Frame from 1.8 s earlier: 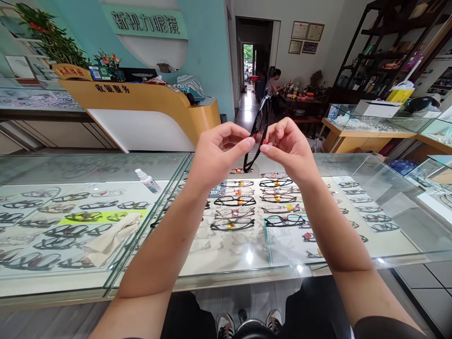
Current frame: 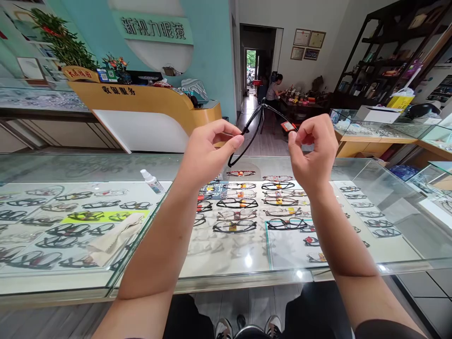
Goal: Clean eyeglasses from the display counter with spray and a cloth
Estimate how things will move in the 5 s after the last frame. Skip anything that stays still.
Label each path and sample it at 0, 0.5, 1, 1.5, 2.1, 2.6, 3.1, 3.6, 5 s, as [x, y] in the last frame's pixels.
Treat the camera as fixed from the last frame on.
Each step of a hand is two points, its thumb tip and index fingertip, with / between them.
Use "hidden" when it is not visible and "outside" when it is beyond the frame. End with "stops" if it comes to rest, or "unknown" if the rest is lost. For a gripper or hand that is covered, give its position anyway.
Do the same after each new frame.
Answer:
black-framed eyeglasses: [251, 132] [264, 139] [255, 127] [227, 109] [252, 166] [273, 171] [276, 169] [278, 165] [252, 184]
small white spray bottle: [152, 182] [152, 182] [152, 182] [152, 182] [152, 182] [152, 182] [153, 180] [190, 160] [232, 185]
left hand: [246, 140]/[240, 139] [261, 148]/[255, 149] [251, 135]/[243, 137] [223, 118]/[217, 123] [254, 173]/[248, 170] [184, 177]/[178, 172] [169, 182]/[151, 176] [204, 160]/[196, 158] [233, 176]/[234, 194]
right hand: [291, 137]/[298, 146] [265, 142]/[271, 137] [274, 144]/[282, 117] [273, 146]/[275, 137] [247, 184]/[246, 161] [265, 182]/[258, 173] [269, 178]/[264, 169] [271, 177]/[265, 168] [252, 192]/[244, 192]

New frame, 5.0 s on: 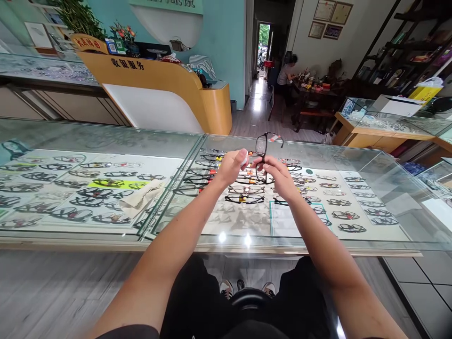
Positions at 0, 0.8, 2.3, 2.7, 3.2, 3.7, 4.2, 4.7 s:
black-framed eyeglasses: [263, 157] [272, 152] [272, 155] [269, 155] [267, 158] [268, 158] stops
small white spray bottle: [244, 158] [222, 145] [161, 151] [164, 156] stops
cream cleaning cloth: [143, 196] [143, 196] [143, 196] [143, 196] [150, 195] [139, 201] [165, 188] [206, 169]
left hand: [247, 148]/[244, 167] [224, 135]/[226, 148] [161, 154]/[149, 147] [130, 136]/[136, 136] [155, 195]/[149, 195] [141, 202]/[140, 200] unknown
right hand: [263, 165]/[255, 165] [272, 158]/[264, 156] [270, 161]/[262, 158] [269, 162]/[261, 161] [266, 164]/[258, 164] [267, 164]/[259, 163] [268, 164]/[259, 165] [271, 162]/[262, 164]

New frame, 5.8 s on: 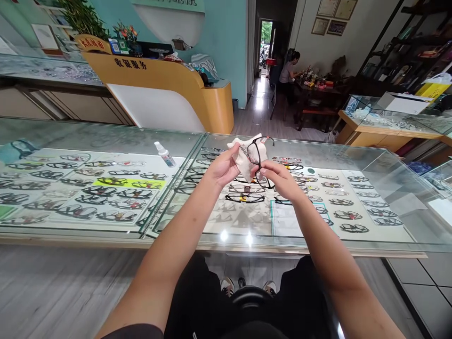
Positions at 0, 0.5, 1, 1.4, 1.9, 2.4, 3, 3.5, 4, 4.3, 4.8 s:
left hand: [240, 142]/[249, 146] [235, 146]/[244, 141] [242, 144]/[241, 142] [238, 147]/[242, 144] [252, 152]/[245, 147] [256, 150]/[238, 147] [255, 150]/[245, 152] [255, 155]/[256, 160] [257, 159]/[255, 158] [259, 162]/[258, 158] [252, 149]/[252, 157]

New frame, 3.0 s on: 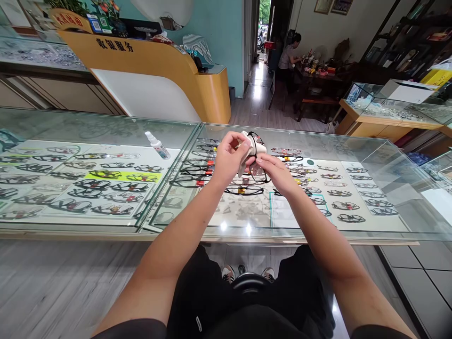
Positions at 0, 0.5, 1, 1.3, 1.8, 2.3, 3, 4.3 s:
left hand: [253, 140]/[243, 143] [254, 146]/[255, 151] [255, 150]/[254, 149] [258, 153]/[257, 149] [251, 139]/[251, 148] [262, 152]/[256, 146] [263, 156]/[256, 143] [245, 133]/[247, 142]

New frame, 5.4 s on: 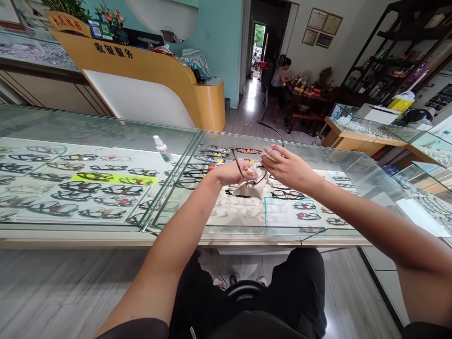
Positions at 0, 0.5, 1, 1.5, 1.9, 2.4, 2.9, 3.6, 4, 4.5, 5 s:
cream cleaning cloth: [251, 180] [254, 170] [255, 172] [263, 170] [257, 169] [261, 169] [261, 171] [252, 161] [252, 163] [252, 164] [252, 168]
left hand: [261, 180]/[258, 178] [262, 168]/[262, 167] [269, 168]/[265, 164] [270, 167]/[267, 161] [269, 162]/[265, 162] [270, 169]/[267, 159] [268, 160]/[266, 161] [255, 151]/[256, 156] [260, 151]/[261, 157] [261, 153]/[260, 164] [264, 161]/[257, 165]
right hand: [270, 172]/[252, 170] [267, 155]/[263, 158] [266, 160]/[264, 165] [270, 156]/[267, 162] [269, 159]/[267, 164] [270, 156]/[268, 161] [270, 157]/[268, 161] [266, 161]/[264, 165] [262, 166]/[260, 169] [260, 168]/[261, 175] [263, 165]/[266, 174]

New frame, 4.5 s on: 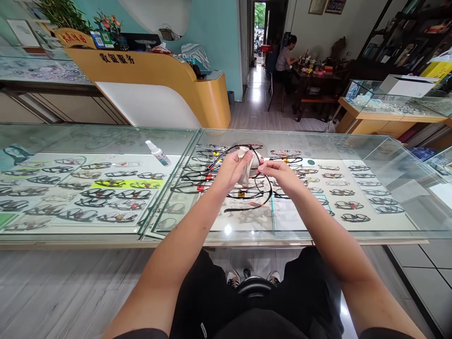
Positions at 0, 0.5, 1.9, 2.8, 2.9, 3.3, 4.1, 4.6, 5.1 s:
left hand: [255, 150]/[258, 162] [259, 160]/[254, 163] [262, 167]/[256, 164] [258, 152]/[254, 161] [257, 153]/[256, 159] [262, 159]/[257, 156] [259, 152]/[251, 162] [262, 169]/[256, 161] [254, 155]/[254, 161]
right hand: [256, 168]/[258, 175] [258, 165]/[264, 174] [262, 164]/[264, 172] [262, 161]/[264, 171] [262, 161]/[263, 170] [259, 162]/[258, 172] [258, 162]/[258, 172] [258, 164]/[259, 174] [261, 161]/[261, 170]

